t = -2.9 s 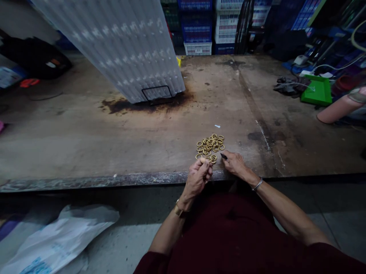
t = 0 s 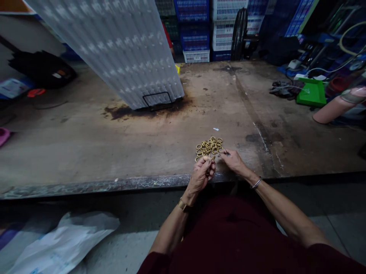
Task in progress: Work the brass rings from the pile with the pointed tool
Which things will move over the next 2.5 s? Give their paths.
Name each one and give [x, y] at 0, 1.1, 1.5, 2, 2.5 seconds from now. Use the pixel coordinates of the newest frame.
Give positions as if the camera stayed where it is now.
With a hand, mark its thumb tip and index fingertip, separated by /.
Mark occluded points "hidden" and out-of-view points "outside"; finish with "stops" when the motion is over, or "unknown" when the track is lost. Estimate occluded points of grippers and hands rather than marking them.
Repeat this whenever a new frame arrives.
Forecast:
small dark pointed tool: [225, 153] [221, 158] [221, 156] [223, 155] [216, 163]
right hand: [219, 154]/[220, 159] [215, 158]/[217, 162] [214, 156]/[217, 161] [217, 156]/[218, 161] [219, 165]/[215, 164]

